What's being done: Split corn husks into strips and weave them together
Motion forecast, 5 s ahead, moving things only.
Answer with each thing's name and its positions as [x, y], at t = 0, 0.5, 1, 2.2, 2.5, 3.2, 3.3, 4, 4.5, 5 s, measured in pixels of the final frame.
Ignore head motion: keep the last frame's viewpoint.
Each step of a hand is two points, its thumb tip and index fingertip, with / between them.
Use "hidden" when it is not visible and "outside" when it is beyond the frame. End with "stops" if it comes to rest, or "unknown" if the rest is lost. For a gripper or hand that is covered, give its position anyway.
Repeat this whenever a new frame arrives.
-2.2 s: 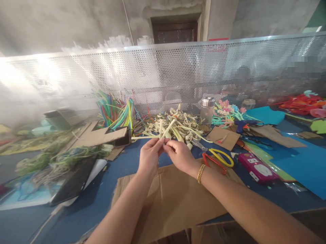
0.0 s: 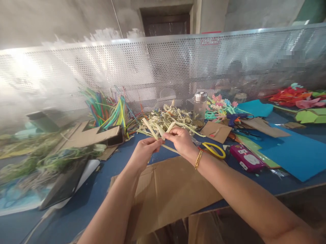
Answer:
woven corn husk strips: [163, 138] [164, 133] [163, 128] [164, 138] [164, 139] [163, 137] [165, 140] [166, 139] [160, 136] [163, 134]
left hand: [165, 140]/[162, 149] [146, 132]/[158, 132] [149, 131]/[155, 128] [166, 138]/[165, 144] [163, 137]/[165, 142] [163, 136]/[167, 140] [167, 138]/[169, 143] [168, 146]/[169, 143] [161, 136]/[163, 142] [164, 138]/[168, 142]
right hand: [162, 134]/[166, 140] [169, 125]/[171, 128] [170, 124]/[176, 126] [168, 127]/[166, 133] [169, 125]/[167, 132] [166, 128]/[164, 134] [164, 131]/[164, 137] [168, 126]/[166, 133] [161, 138]/[159, 138] [165, 132]/[164, 137]

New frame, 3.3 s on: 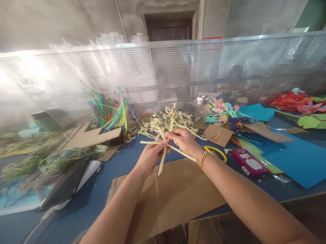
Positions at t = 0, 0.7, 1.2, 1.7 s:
woven corn husk strips: [167, 142] [168, 141] [162, 138] [164, 137]
left hand: [169, 141]/[170, 145] [170, 148]/[171, 146] [163, 138]/[164, 145] [166, 140]/[169, 145]
right hand: [166, 133]/[165, 140] [170, 129]/[168, 135] [162, 141]/[161, 140] [167, 134]/[166, 139]

